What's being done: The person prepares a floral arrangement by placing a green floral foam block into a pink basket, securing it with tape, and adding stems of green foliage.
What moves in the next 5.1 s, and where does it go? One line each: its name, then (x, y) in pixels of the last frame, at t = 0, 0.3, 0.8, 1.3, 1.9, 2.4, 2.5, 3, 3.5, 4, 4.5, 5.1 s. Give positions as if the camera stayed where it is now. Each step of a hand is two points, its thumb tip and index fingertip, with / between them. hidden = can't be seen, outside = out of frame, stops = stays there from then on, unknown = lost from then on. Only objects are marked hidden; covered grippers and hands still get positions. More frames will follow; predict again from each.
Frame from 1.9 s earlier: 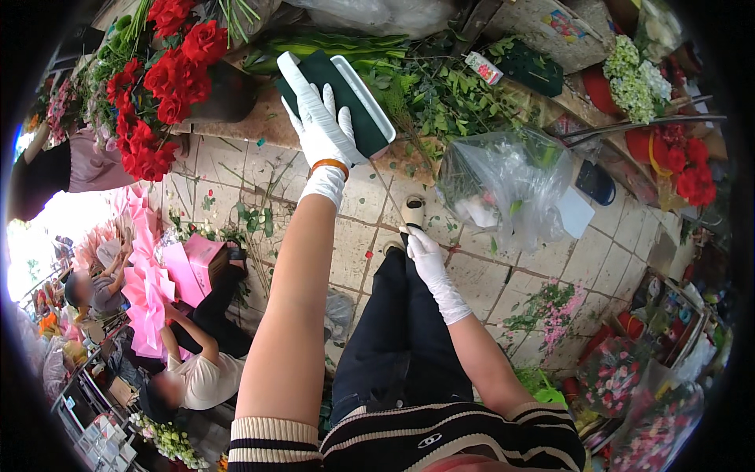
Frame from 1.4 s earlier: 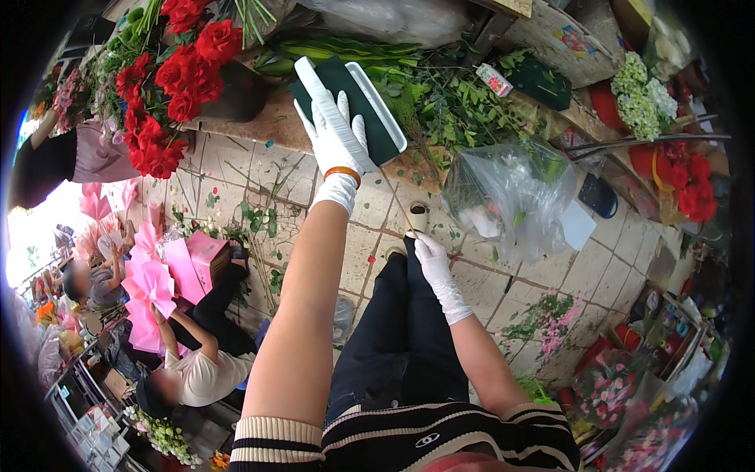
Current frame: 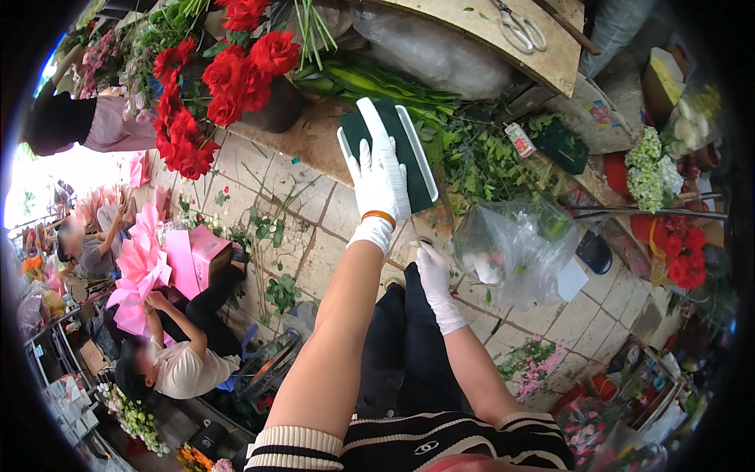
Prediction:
left hand: (397, 167)/(386, 136) (401, 167)/(390, 137) (403, 166)/(390, 138) (411, 165)/(403, 133) stops
right hand: (420, 249)/(413, 246) (413, 222)/(407, 225) (422, 250)/(414, 258) (421, 253)/(414, 259) (418, 246)/(411, 245) (415, 247)/(412, 245) (408, 251)/(408, 247) (418, 238)/(413, 238) (423, 252)/(417, 246) (419, 231)/(416, 232) (417, 227)/(406, 222) (414, 235)/(403, 230)

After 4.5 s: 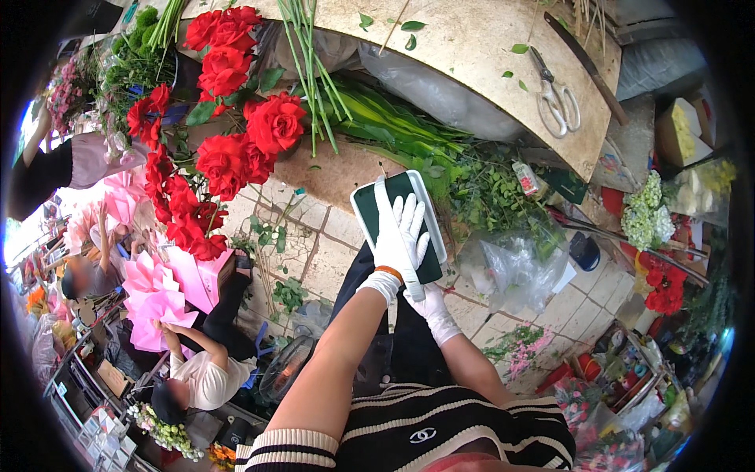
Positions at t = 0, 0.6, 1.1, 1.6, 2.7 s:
right hand: (426, 271)/(416, 266) (422, 272)/(412, 268) (424, 170)/(415, 165) (381, 149)/(384, 159) (520, 269)/(523, 264)

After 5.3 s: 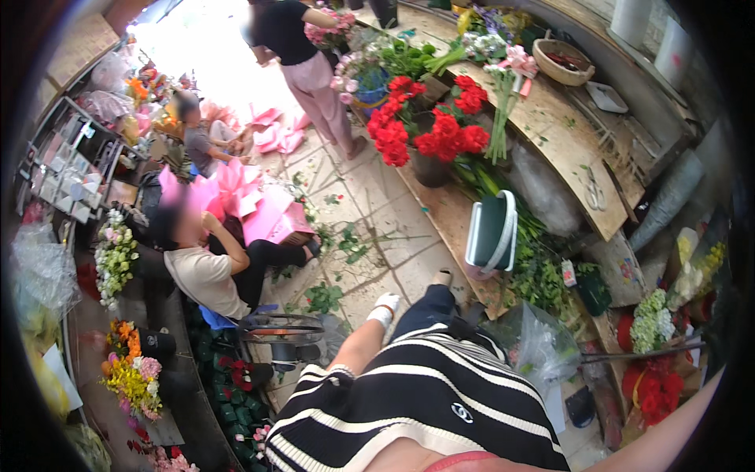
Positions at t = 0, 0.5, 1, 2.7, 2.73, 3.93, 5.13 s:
short bamboo stick: (546, 150) (546, 150) (546, 150) (546, 150) (546, 150) (518, 255) (503, 267)
small roll of clear tape: hidden hidden hidden (575, 121) (574, 122) (548, 241) (519, 248)
left hand: (395, 296)/(391, 293) (401, 299)/(396, 296) (437, 215)/(431, 200) (544, 142)/(547, 133) (544, 142)/(546, 132) (518, 244)/(531, 238) (507, 265)/(506, 261)

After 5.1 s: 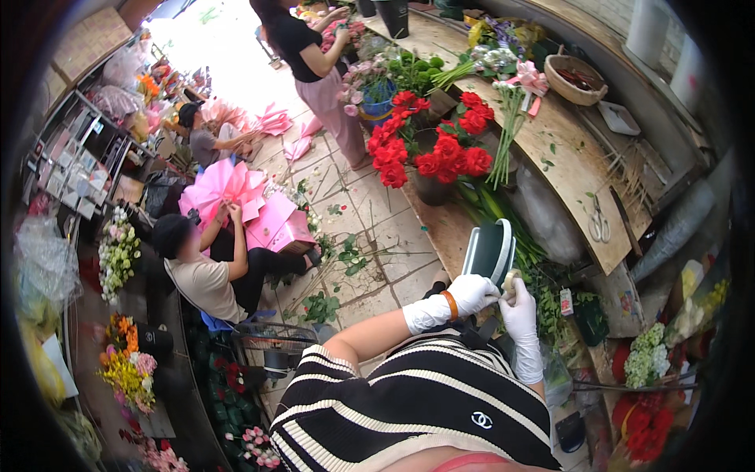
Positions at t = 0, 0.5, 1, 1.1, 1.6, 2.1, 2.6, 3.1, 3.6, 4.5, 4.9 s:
short bamboo stick: (497, 296) (493, 299) (488, 302) (487, 305) (487, 295) (484, 299) (480, 248) (493, 228) (489, 229) hidden hidden
small roll of clear tape: (511, 283) (497, 276) (513, 285) (513, 289) (522, 283) (503, 291) (550, 293) (524, 220) (511, 221) stops
left hand: (496, 300)/(496, 295) (492, 296)/(485, 296) (473, 299)/(478, 296) (464, 299)/(467, 296) (468, 285)/(473, 283) (469, 291)/(468, 290) (463, 249)/(465, 247) (488, 230)/(486, 231) (486, 232)/(483, 231) (492, 244)/(491, 244) (494, 239)/(493, 241)
right hand: (503, 299)/(509, 284) (498, 293)/(498, 280) (509, 306)/(511, 289) (507, 312)/(512, 295) (507, 306)/(513, 293) (502, 312)/(506, 300) (538, 295)/(543, 289) (511, 233)/(521, 221) (505, 237)/(507, 224) stops

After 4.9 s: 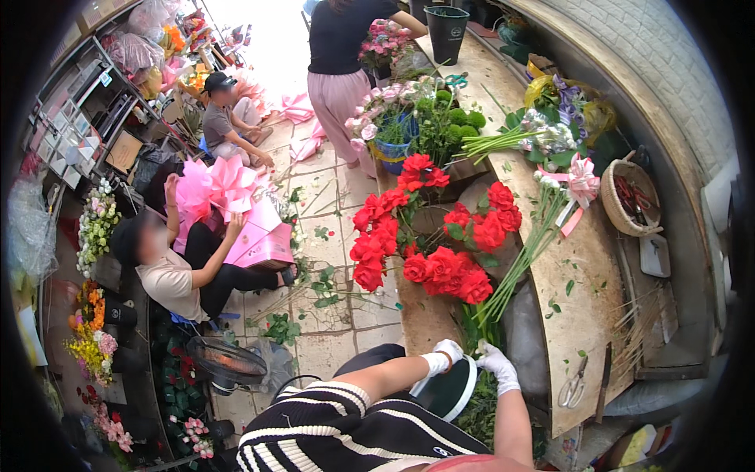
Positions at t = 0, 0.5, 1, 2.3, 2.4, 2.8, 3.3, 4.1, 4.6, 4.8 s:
small roll of clear tape: (481, 346) (484, 349) (501, 360) (458, 418) (460, 418) (456, 412) stops
left hand: (461, 354)/(460, 354) (458, 355)/(461, 353) (455, 351)/(451, 351) (421, 408)/(421, 406) (417, 409)/(417, 406) stops
right hand: (471, 365)/(477, 346) (472, 365)/(483, 345) (489, 368)/(497, 358) (442, 420)/(451, 417) (444, 420)/(453, 416) (434, 419)/(454, 411) (432, 418)/(452, 410) stops

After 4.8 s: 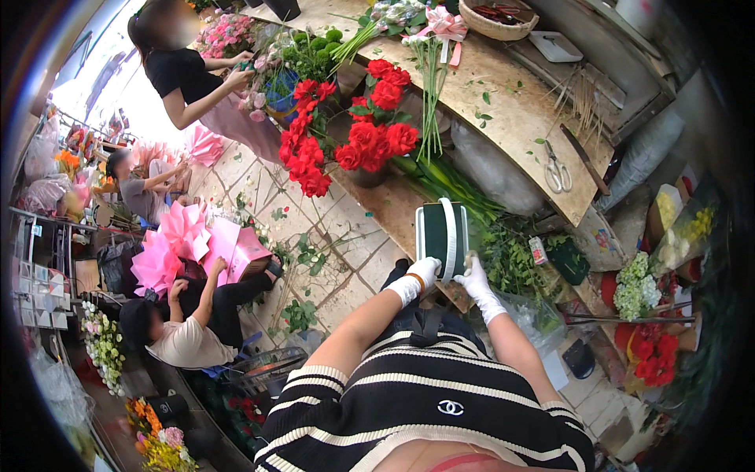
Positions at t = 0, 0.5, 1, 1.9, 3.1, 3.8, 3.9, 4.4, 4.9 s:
small roll of clear tape: (470, 260) (473, 261) (505, 285) (493, 328) (505, 320) (496, 323) (494, 323) (451, 327) (457, 293)
left hand: (434, 275)/(435, 271) (436, 270)/(437, 268) (458, 273)/(463, 262) (483, 327)/(498, 306) (497, 332)/(506, 305) (484, 330)/(486, 313) (478, 326)/(480, 315) (446, 320)/(444, 318) (438, 290)/(437, 290)
right hand: (455, 280)/(467, 259) (462, 277)/(471, 259) (503, 301)/(490, 291) (497, 345)/(484, 343) (497, 336)/(507, 328) (492, 337)/(499, 329) (490, 337)/(496, 328) (455, 338)/(459, 331) (455, 296)/(459, 294)

